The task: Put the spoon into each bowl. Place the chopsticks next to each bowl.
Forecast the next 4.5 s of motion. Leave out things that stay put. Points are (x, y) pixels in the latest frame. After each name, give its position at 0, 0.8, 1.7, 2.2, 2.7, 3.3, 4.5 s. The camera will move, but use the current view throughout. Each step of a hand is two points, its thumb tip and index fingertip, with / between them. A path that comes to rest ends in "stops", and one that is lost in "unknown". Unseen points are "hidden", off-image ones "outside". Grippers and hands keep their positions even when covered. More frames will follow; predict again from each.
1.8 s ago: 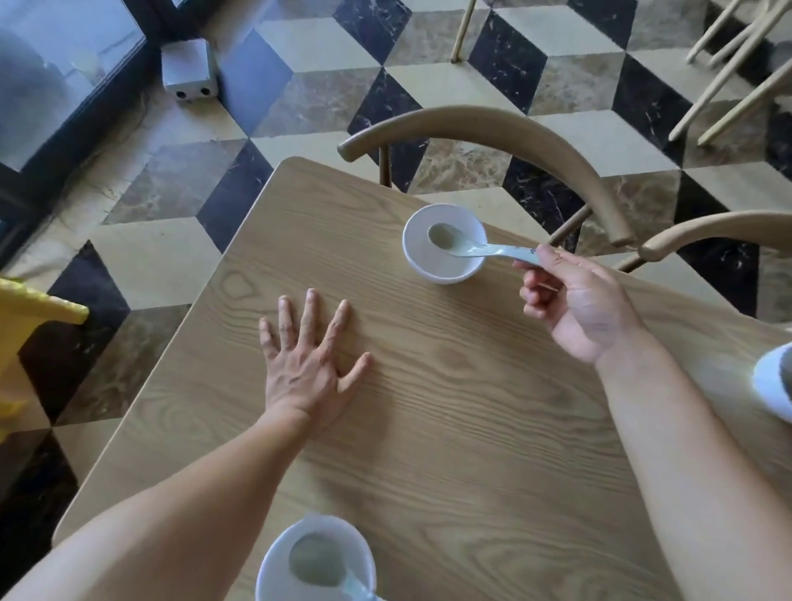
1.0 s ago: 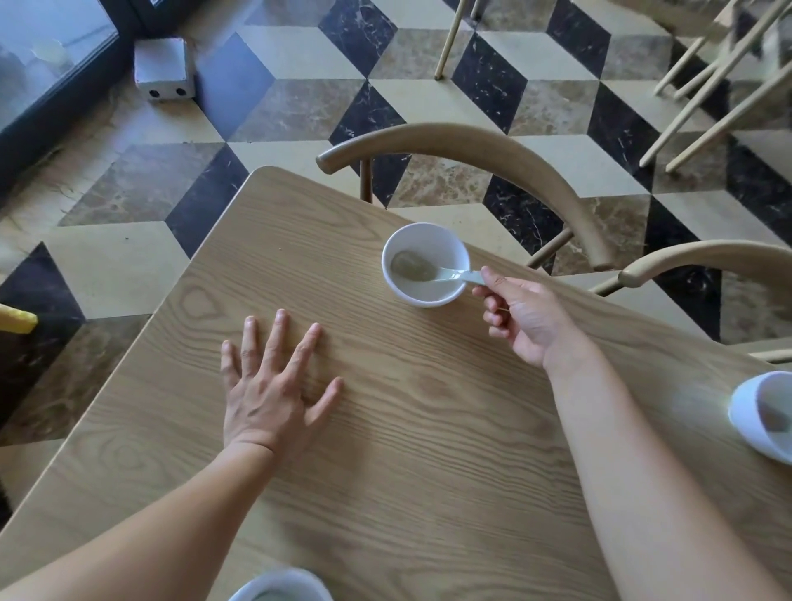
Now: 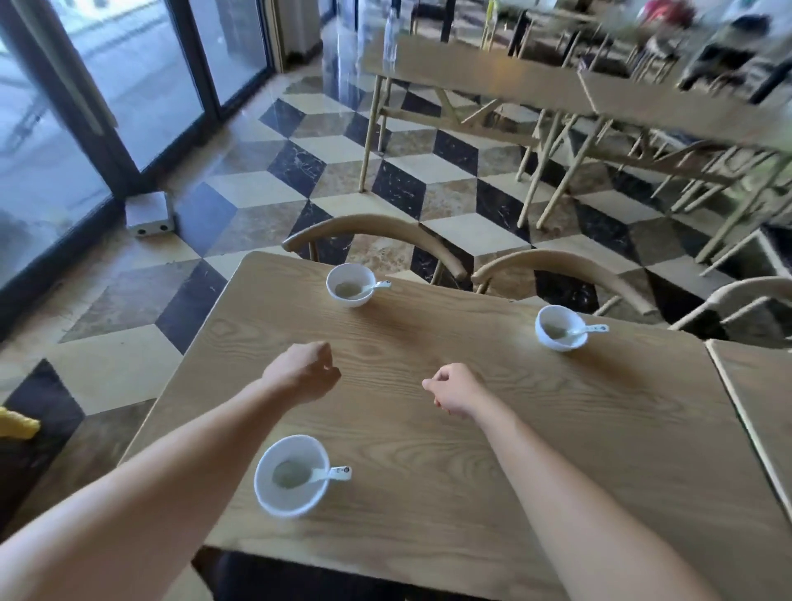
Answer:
left hand: (332, 368)/(325, 369) outside outside outside outside outside outside
right hand: (422, 382)/(432, 394) outside outside outside outside outside outside

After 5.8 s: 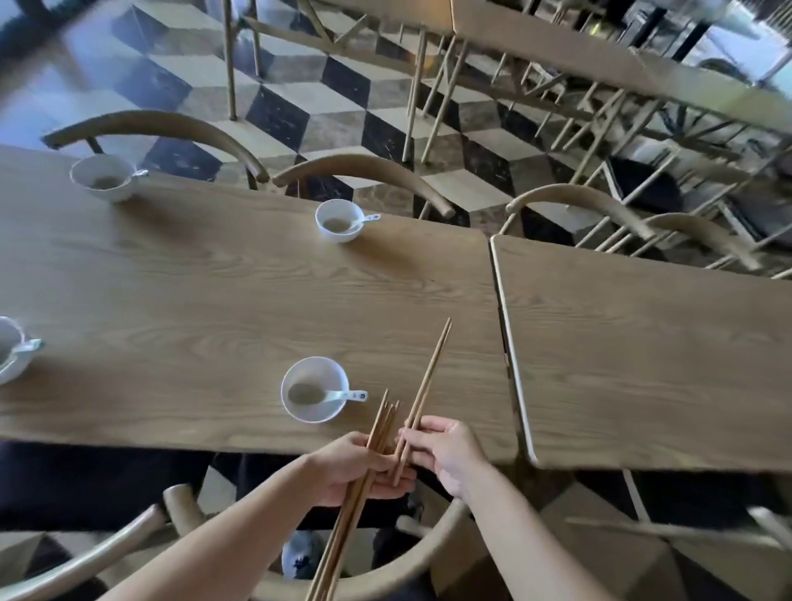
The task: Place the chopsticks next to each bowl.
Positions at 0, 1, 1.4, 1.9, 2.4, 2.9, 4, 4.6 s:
bunch of wooden chopsticks: (355, 496) (299, 520) (315, 521) (309, 522) (300, 530) (293, 535) (381, 451) (448, 500)
pair of wooden chopsticks: (422, 399) (403, 385) (405, 383) (392, 384) (380, 384) (376, 385) hidden hidden
left hand: (398, 462)/(410, 463) (332, 496)/(343, 499) (347, 499)/(358, 504) (344, 497)/(354, 501) (336, 503)/(347, 506) (330, 504)/(340, 506) (397, 389)/(411, 388) (442, 428)/(473, 440)
right hand: (401, 441)/(405, 430) (393, 415)/(407, 414) (400, 420)/(402, 415) unknown

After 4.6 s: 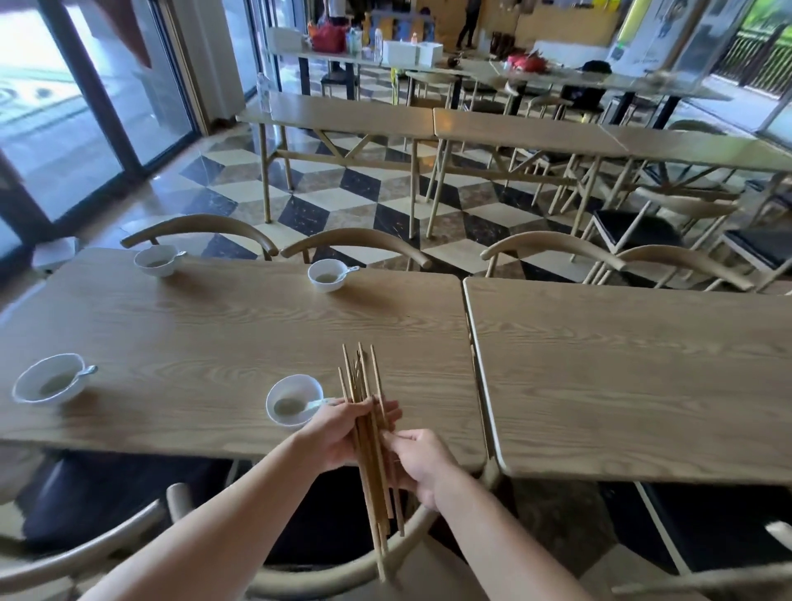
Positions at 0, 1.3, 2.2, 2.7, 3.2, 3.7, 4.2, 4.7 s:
bunch of wooden chopsticks: (370, 452) (379, 441) (298, 341) stops
left hand: (376, 404)/(398, 409) (386, 402)/(395, 401) (313, 313)/(317, 310) (307, 314)/(308, 314) (307, 310)/(310, 315) stops
right hand: (375, 433)/(369, 446) (393, 492)/(399, 494) (362, 321)/(361, 321) (358, 327)/(359, 327) (360, 326)/(364, 326) (361, 330)/(363, 329) (361, 326)/(363, 324) (362, 323)/(367, 325)

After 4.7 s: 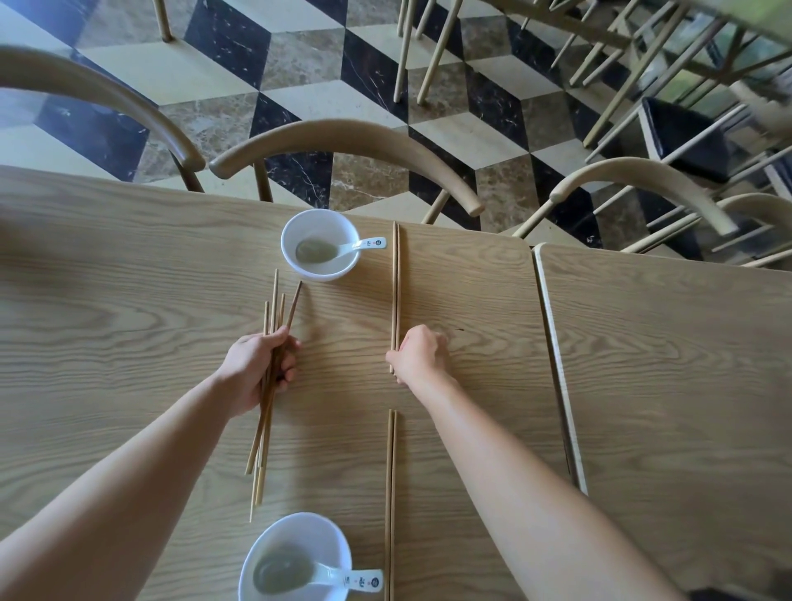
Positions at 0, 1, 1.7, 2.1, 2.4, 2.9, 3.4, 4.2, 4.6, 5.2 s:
bunch of wooden chopsticks: (269, 392) (268, 391) outside outside hidden hidden hidden outside outside outside
left hand: (288, 327)/(299, 347) (287, 328)/(296, 349) (298, 600)/outside unknown
right hand: (392, 353)/(399, 356) (394, 354)/(401, 367) outside unknown

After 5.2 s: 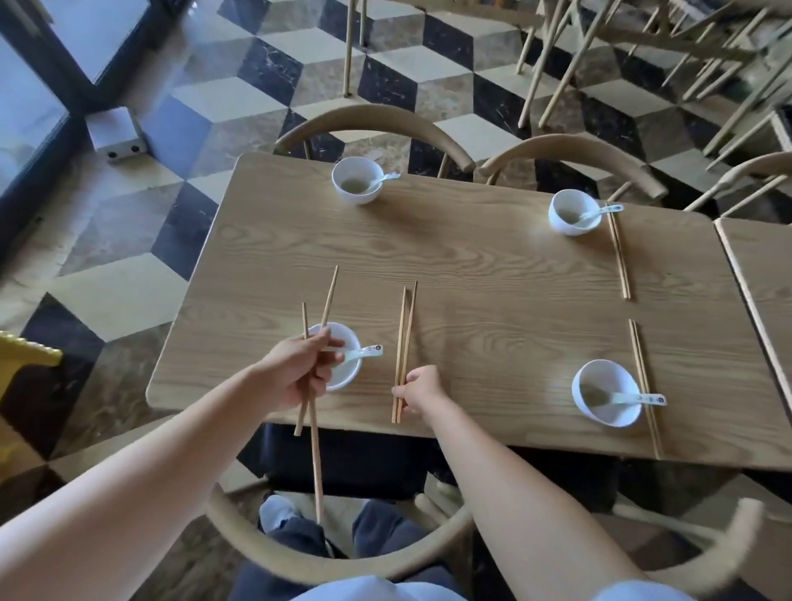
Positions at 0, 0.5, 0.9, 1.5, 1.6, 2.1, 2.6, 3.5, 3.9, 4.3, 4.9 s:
bunch of wooden chopsticks: (311, 379) (300, 388) (299, 391) (295, 393) (296, 392) (295, 395) (295, 400) (370, 351) (378, 361) (378, 364) (376, 379)
pair of wooden chopsticks: (403, 352) (398, 358) (395, 363) (393, 364) (393, 363) (393, 364) (394, 361) (397, 351) stops
left hand: (331, 331)/(342, 345) (310, 364)/(321, 361) (306, 364)/(321, 363) (306, 362)/(319, 364) (306, 363)/(318, 363) (306, 365)/(317, 367) (308, 371)/(317, 373) (378, 329)/(391, 326) (383, 369)/(397, 368) (384, 369)/(398, 372) (388, 347)/(394, 346)
right hand: (392, 391)/(400, 384) (396, 395)/(402, 392) (396, 402)/(400, 398) (393, 403)/(396, 402) (392, 403)/(395, 402) (392, 401)/(396, 401) (389, 399)/(395, 400) (364, 391)/(364, 397) (373, 380)/(366, 382) (367, 391)/(363, 389) (375, 408)/(376, 411)

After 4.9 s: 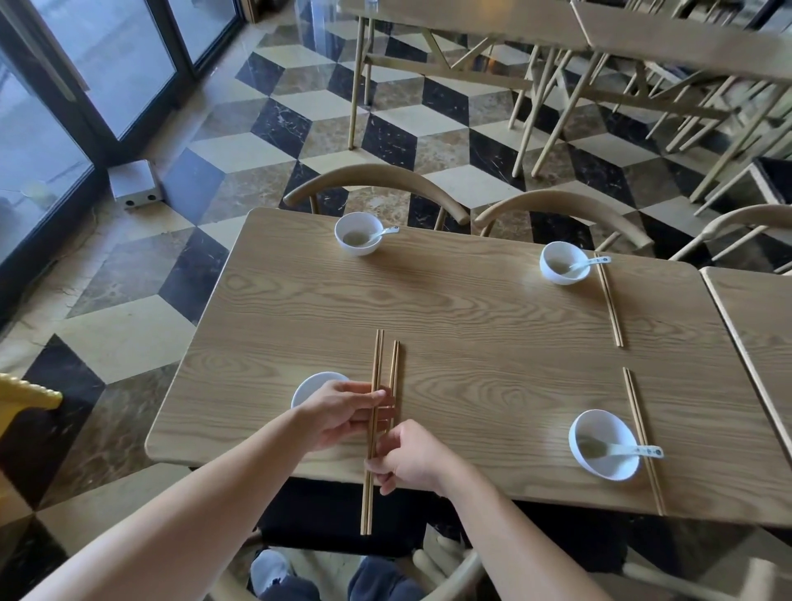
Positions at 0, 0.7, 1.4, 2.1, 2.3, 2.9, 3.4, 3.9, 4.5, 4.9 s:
bunch of wooden chopsticks: (372, 431) (418, 320) (401, 263) (398, 266) (398, 267) (396, 270) (402, 270) stops
left hand: (384, 399)/(390, 396) (357, 297)/(348, 309) (308, 310)/(279, 294) stops
right hand: (371, 462)/(372, 464) (408, 348)/(410, 344) (402, 285)/(401, 282) (399, 274)/(408, 284) (395, 279)/(405, 285) stops

